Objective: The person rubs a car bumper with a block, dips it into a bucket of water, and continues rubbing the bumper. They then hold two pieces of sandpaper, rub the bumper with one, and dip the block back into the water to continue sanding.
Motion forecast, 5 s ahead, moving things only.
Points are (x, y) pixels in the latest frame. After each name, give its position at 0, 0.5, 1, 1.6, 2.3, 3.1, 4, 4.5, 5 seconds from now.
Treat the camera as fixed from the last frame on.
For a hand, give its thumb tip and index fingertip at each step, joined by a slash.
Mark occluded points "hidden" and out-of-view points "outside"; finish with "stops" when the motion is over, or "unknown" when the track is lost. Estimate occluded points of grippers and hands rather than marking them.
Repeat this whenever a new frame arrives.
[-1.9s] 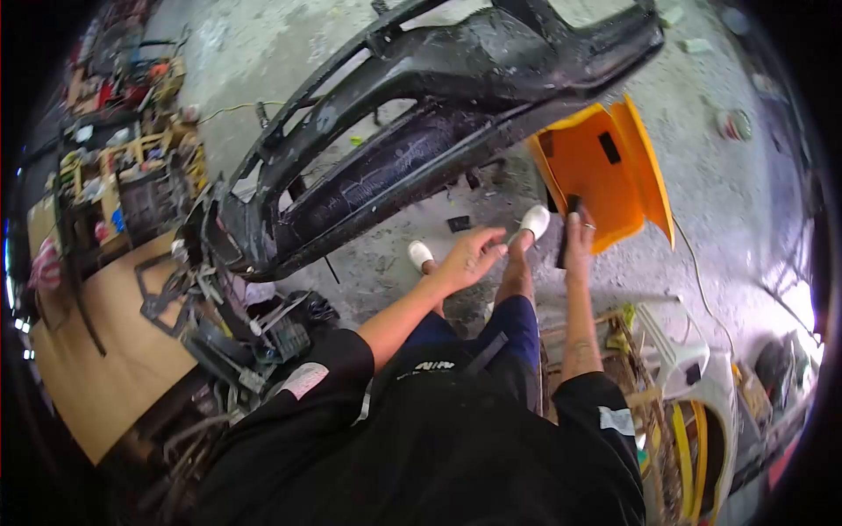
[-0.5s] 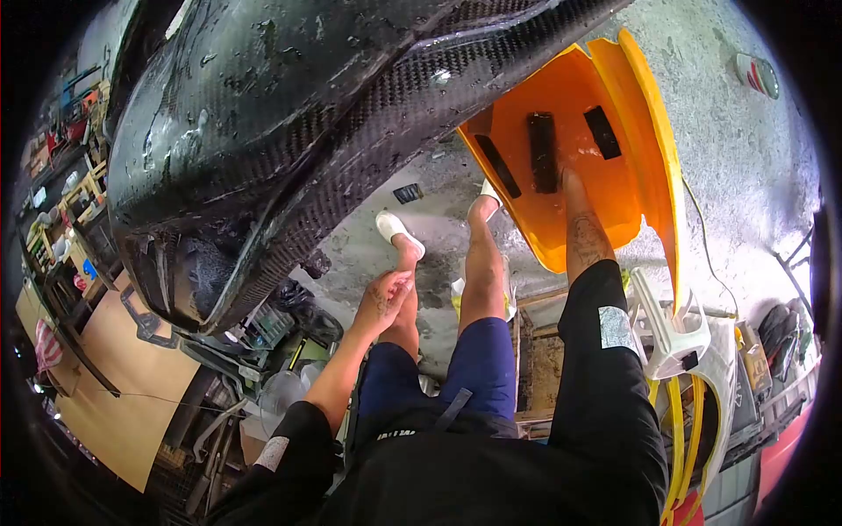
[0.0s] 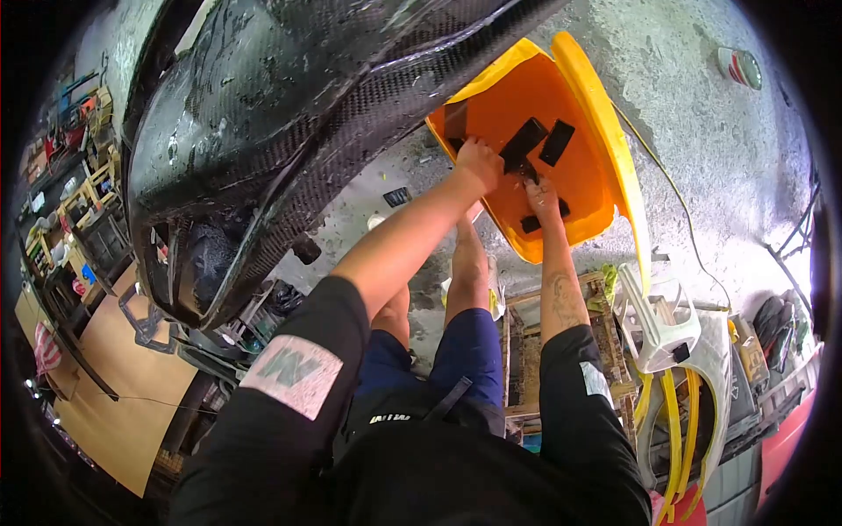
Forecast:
narrow black sanding block: hidden (524, 176) (168, 378) (182, 352) (179, 380) (182, 383) (211, 418) (184, 388) (163, 331)
dark sandpaper sheet: (526, 172) (552, 199) (333, 355) (162, 359) (174, 375) (175, 373) (179, 394) (180, 383) (162, 329)
left hand: (493, 173)/(489, 169) (510, 185)/(507, 171) (176, 395)/(170, 369) (190, 361)/(182, 344) (172, 382)/(172, 365) (174, 390)/(175, 367) (179, 404)/(188, 393) (189, 394)/(176, 377) (172, 336)/(156, 328)
right hand: (521, 175)/(528, 175) (551, 190)/(542, 192) (348, 379)/(329, 330) (173, 378)/(177, 353) (185, 387)/(179, 362) (176, 379)/(182, 362) (170, 394)/(179, 380) (190, 363)/(166, 329) (152, 263)/(121, 242)

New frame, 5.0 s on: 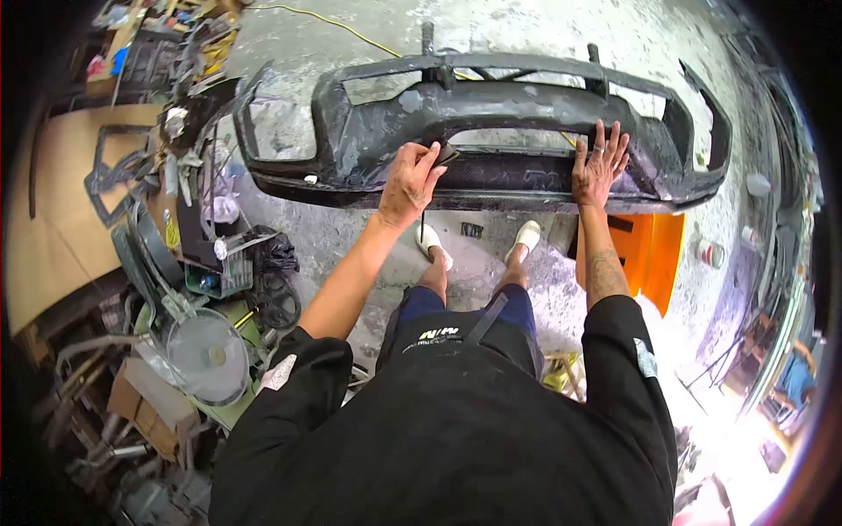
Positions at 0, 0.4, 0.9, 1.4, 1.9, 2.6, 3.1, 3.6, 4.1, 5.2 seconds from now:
narrow black sanding block: (443, 156) (452, 149) (428, 168) (446, 157) (445, 159) (432, 162) (444, 157) (452, 151) (444, 156) hidden
dark sandpaper sheet: (447, 154) (455, 147) (432, 166) (450, 155) (449, 158) (435, 161) (447, 155) (455, 150) (448, 154) hidden
left hand: (441, 170)/(438, 146) (452, 157)/(456, 143) (429, 177)/(428, 164) (446, 163)/(449, 152) (442, 165)/(446, 156) (428, 169)/(433, 158) (442, 165)/(446, 155) (448, 159)/(453, 149) (439, 163)/(445, 153) (501, 152)/(505, 143)

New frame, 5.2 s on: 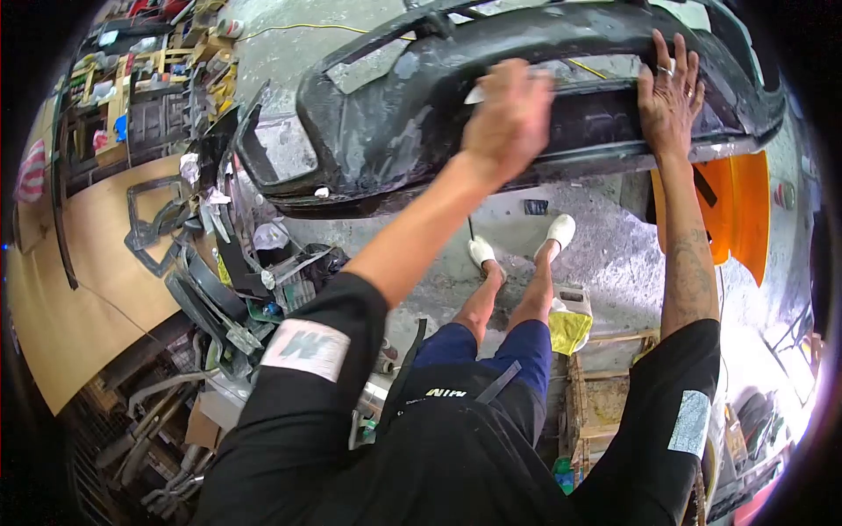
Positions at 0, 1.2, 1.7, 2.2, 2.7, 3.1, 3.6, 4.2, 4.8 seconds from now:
narrow black sanding block: hidden (472, 110) (418, 143) (477, 108) (485, 89) (456, 113) (470, 99) (480, 96) (499, 84)
dark sandpaper sheet: hidden (476, 107) (425, 134) (484, 102) (491, 84) (463, 107) (476, 94) (487, 93) (505, 80)
left hand: (543, 96)/(544, 82) (475, 120)/(475, 113) (432, 148)/(414, 131) (488, 129)/(475, 96) (487, 108)/(481, 86) (455, 132)/(449, 120) (472, 117)/(468, 112) (482, 109)/(477, 107) (504, 100)/(502, 95)
right hand: (643, 66)/(657, 29) (641, 69)/(655, 31) (638, 67)/(655, 30) (633, 85)/(680, 93) stops

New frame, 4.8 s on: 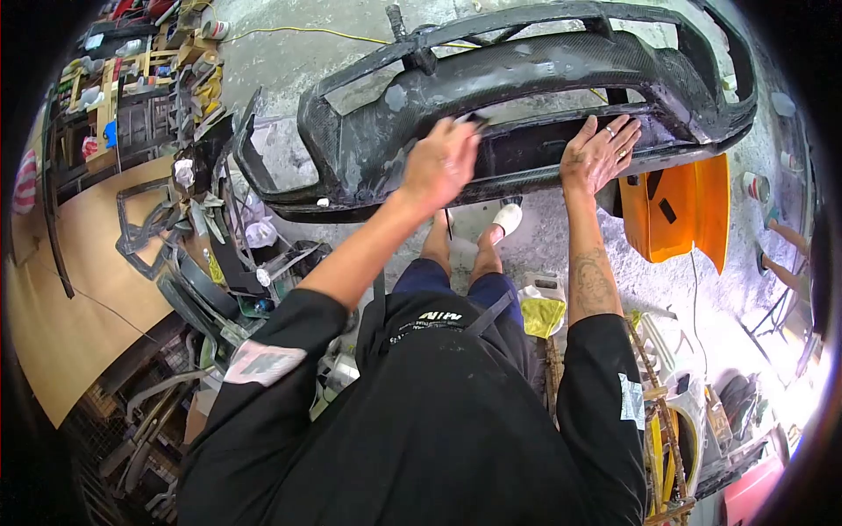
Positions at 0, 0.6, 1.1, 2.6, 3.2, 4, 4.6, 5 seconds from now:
narrow black sanding block: (471, 125) (467, 129) (544, 108) (565, 109) (535, 117) (574, 104) (548, 103) (523, 112)
dark sandpaper sheet: (476, 121) (472, 125) (549, 106) (570, 108) (540, 115) (578, 102) (552, 101) (527, 109)
left hand: (475, 138)/(473, 133) (470, 144)/(471, 133) (547, 123)/(538, 124) (567, 119)/(559, 115) (540, 124)/(533, 124) (572, 112)/(563, 111) (547, 116)/(541, 113) (523, 124)/(519, 119)

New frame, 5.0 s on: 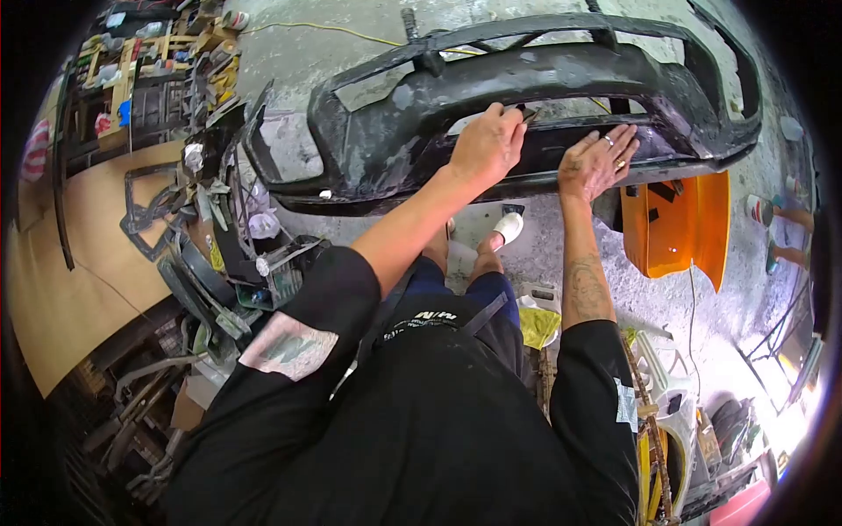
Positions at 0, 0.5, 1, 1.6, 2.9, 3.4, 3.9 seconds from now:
narrow black sanding block: (522, 116) (430, 155) (449, 135) (444, 140) (443, 147) (444, 143) (441, 151)
dark sandpaper sheet: (526, 113) (435, 152) (454, 131) (450, 136) (448, 143) (450, 139) (446, 147)
left hand: (521, 127)/(518, 123) (428, 170)/(427, 160) (453, 147)/(451, 137) (443, 155)/(444, 144) (443, 163)/(440, 156) (445, 157)/(443, 146) (438, 166)/(437, 157)

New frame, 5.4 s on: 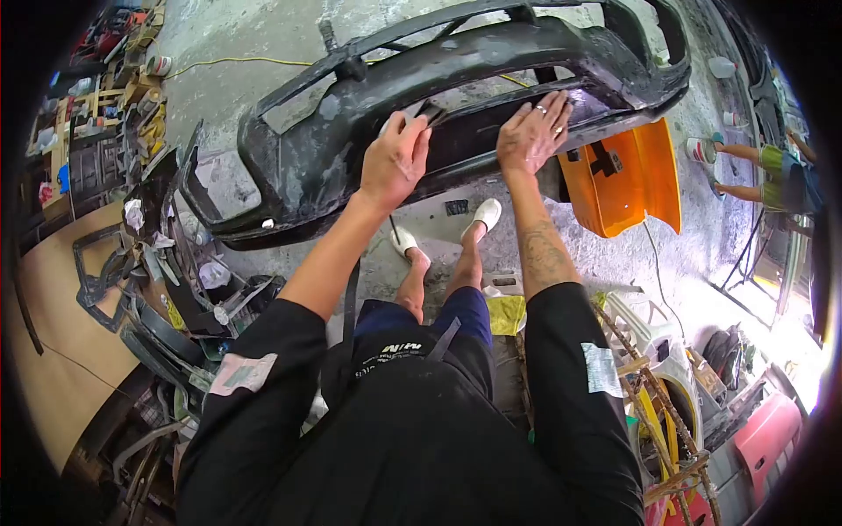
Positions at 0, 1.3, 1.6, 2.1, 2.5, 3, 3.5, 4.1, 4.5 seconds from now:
narrow black sanding block: (425, 116) (470, 124) (537, 120) (626, 178) (640, 164) (664, 137) (345, 144) (287, 189) hidden
dark sandpaper sheet: (430, 112) (475, 118) (541, 115) (628, 179) (642, 164) (666, 137) (350, 138) (290, 181) hidden
left hand: (429, 130)/(430, 122) (469, 131)/(460, 122) (537, 125)/(528, 124) (624, 184)/(625, 173) (587, 186)/(586, 186) (656, 145)/(663, 129) (341, 159)/(332, 137) (289, 201)/(279, 185) unknown
right hand: (528, 102)/(559, 90) (605, 228)/(606, 222) (615, 220)/(609, 225) (594, 192)/(588, 195) (597, 208)/(591, 204) (667, 180)/(660, 180) (472, 142)/(499, 93) (416, 160)/(439, 107) (383, 220)/(378, 162)

